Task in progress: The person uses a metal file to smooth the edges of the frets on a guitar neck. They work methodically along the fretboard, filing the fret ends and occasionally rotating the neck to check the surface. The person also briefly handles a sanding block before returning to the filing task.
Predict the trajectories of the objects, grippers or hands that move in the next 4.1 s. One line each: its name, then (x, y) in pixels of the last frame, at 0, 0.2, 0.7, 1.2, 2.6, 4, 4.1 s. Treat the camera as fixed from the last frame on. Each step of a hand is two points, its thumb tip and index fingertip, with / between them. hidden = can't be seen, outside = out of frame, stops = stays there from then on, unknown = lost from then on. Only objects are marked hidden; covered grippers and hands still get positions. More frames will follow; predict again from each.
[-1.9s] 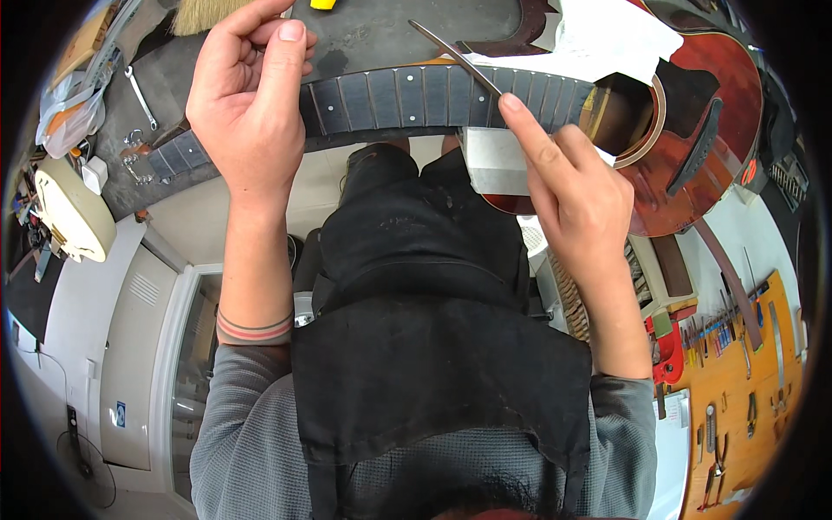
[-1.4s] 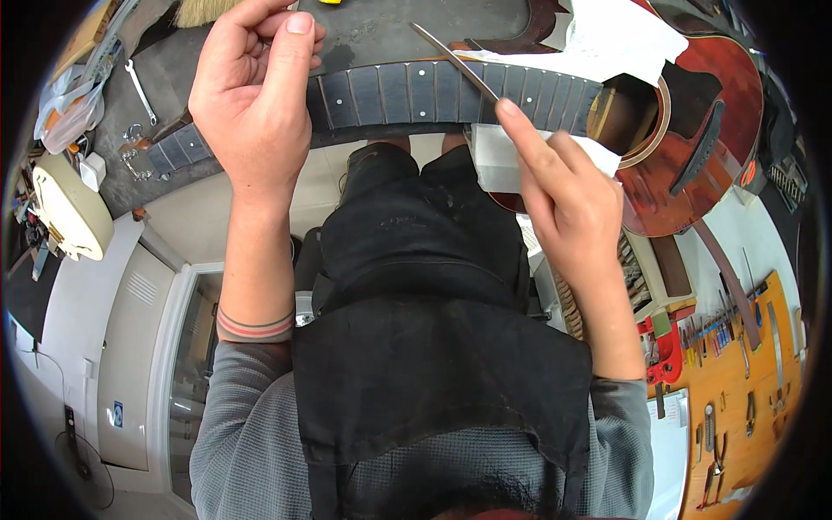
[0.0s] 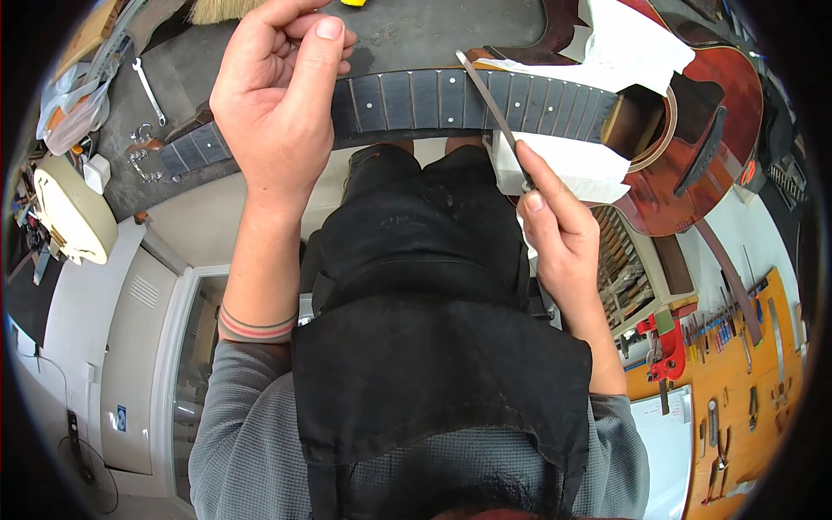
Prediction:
metal file with wooden handle: (507, 133) (486, 95) (504, 125) (489, 130) (475, 132) (430, 97) (422, 91)
left hand: (323, 24)/outside (326, 20)/outside (321, 22)/outside (274, 25)/outside (261, 21)/outside unknown
right hand: (523, 201)/(516, 150) (532, 164)/(503, 108) (517, 193)/(514, 133) (510, 194)/(502, 138) (498, 194)/(490, 137) (471, 169)/(439, 112) (469, 163)/(428, 107)

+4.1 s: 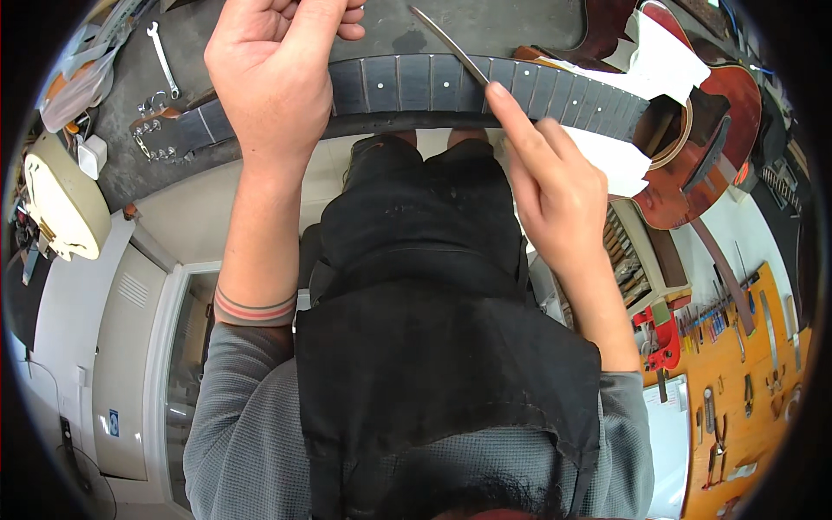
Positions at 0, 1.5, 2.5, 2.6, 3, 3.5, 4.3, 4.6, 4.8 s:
metal file with wooden handle: (481, 79) (462, 89) (442, 84) (423, 68) (459, 115) (438, 122) (413, 90) (393, 99) (395, 109)
left hand: outside (251, 13)/outside (253, 11)/outside (253, 10)/outside (251, 11)/outside (247, 11)/outside (247, 10)/outside (214, 21)/outside (200, 33)/(205, 6)
right hand: (518, 153)/(491, 95) (492, 161)/(471, 104) (480, 156)/(453, 101) (478, 141)/(440, 85) (480, 173)/(467, 121) (465, 177)/(449, 128) (452, 158)/(418, 101) (429, 165)/(402, 107) (424, 171)/(397, 115)

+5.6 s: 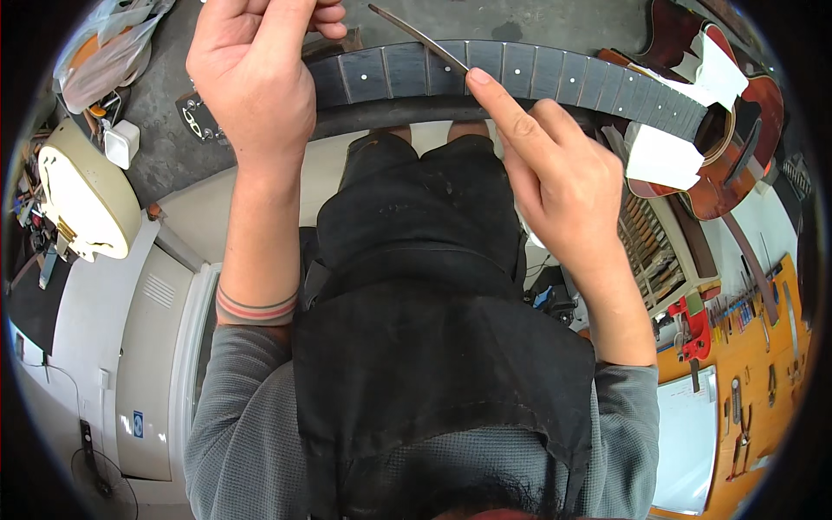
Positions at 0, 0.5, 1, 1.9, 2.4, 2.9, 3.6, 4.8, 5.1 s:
metal file with wooden handle: (460, 68) (465, 73) (491, 103) (392, 73) (420, 68) (430, 108) (415, 101) (389, 105) (291, 78)
right hand: (521, 140)/(481, 78) (509, 143)/(475, 83) (517, 167)/(498, 111) (462, 137)/(409, 83) (474, 138)/(419, 79) (466, 170)/(444, 125) (443, 159)/(429, 102) (416, 166)/(399, 115) (369, 144)/(291, 96)

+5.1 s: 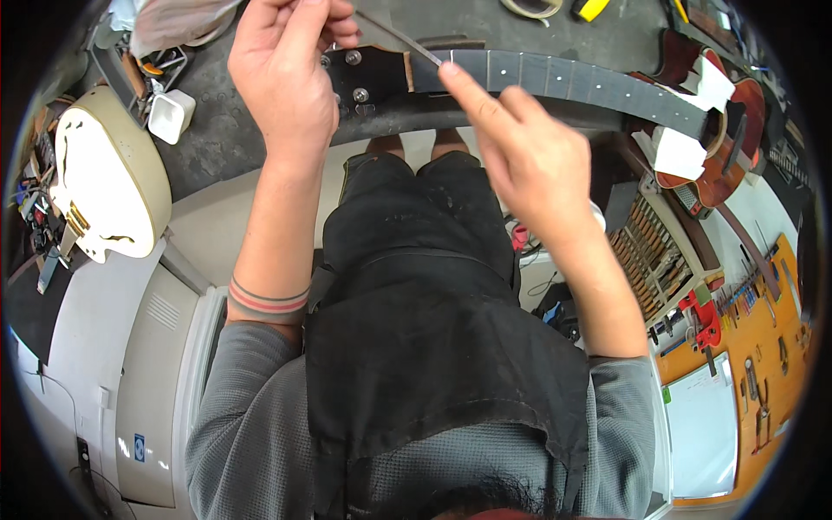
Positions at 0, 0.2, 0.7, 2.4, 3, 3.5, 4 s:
metal file with wooden handle: (434, 60) (458, 131) (628, 217) (518, 248) (468, 227) (487, 197) (656, 154)
left hand: outside (317, 12)/outside outside (486, 236)/(476, 228) (431, 213)/(425, 200) (436, 189)/(438, 175) (636, 169)/(652, 155)
right hand: (488, 130)/(446, 72) (492, 187)/(474, 134) (615, 230)/(625, 196) (616, 78)/(631, 59) (556, 64)/(550, 37) (608, 74)/(610, 53) (628, 123)/(610, 95)

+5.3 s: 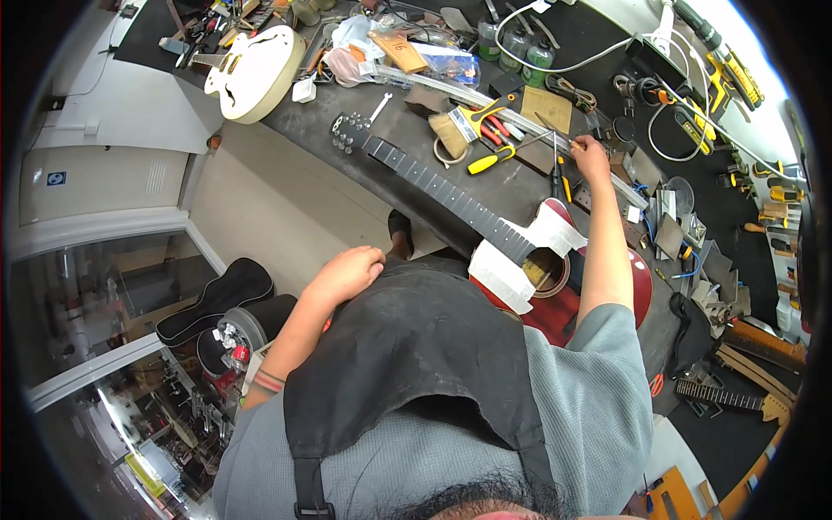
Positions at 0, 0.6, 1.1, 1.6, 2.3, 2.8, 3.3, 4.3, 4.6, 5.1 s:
red acoustic guitar: (519, 248) (519, 248) (521, 248) (516, 282) (359, 345) (359, 322) (356, 325) (361, 344) stops
left hand: (379, 268)/(379, 262) (393, 263)/(394, 256) (453, 201)/(443, 204) (433, 220)/(446, 221) (264, 298)/(274, 266) (248, 317)/(254, 281) (256, 354)/(248, 317) (274, 386)/(258, 351) (277, 391)/(258, 351) (286, 377)/(261, 347)
right hand: (572, 146)/(577, 139) (563, 190)/(568, 184) (518, 252)/(524, 250) (505, 277)/(518, 272) (381, 368)/(395, 349) (392, 355)/(406, 334) (398, 354)/(407, 331) (406, 363)/(412, 339) (405, 357)/(411, 339) (404, 348)/(415, 333)

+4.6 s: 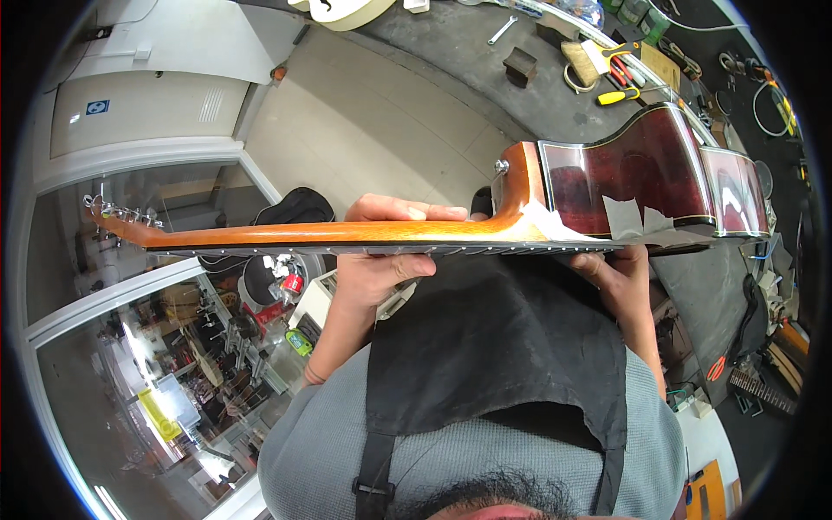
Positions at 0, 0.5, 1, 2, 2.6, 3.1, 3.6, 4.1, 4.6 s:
red acoustic guitar: (578, 208) (576, 210) (575, 208) (600, 178) (608, 186) (613, 179) (620, 164) (629, 150) (627, 124)
left hand: (432, 279)/(412, 213) (439, 264)/(414, 211) (436, 234)/(420, 184) (512, 232)/(445, 119) (516, 259)/(492, 159) (529, 236)/(518, 185) (549, 216)/(522, 128) (561, 189)/(549, 97) (581, 142)/(564, 78)
right hand: (571, 261)/(575, 242) (567, 251)/(574, 238) (568, 220)/(581, 218) (599, 146)/(578, 153) (605, 147)/(600, 164) (619, 160)/(605, 174) (636, 174)/(629, 156) (637, 167)/(634, 132) (645, 150)/(635, 117)

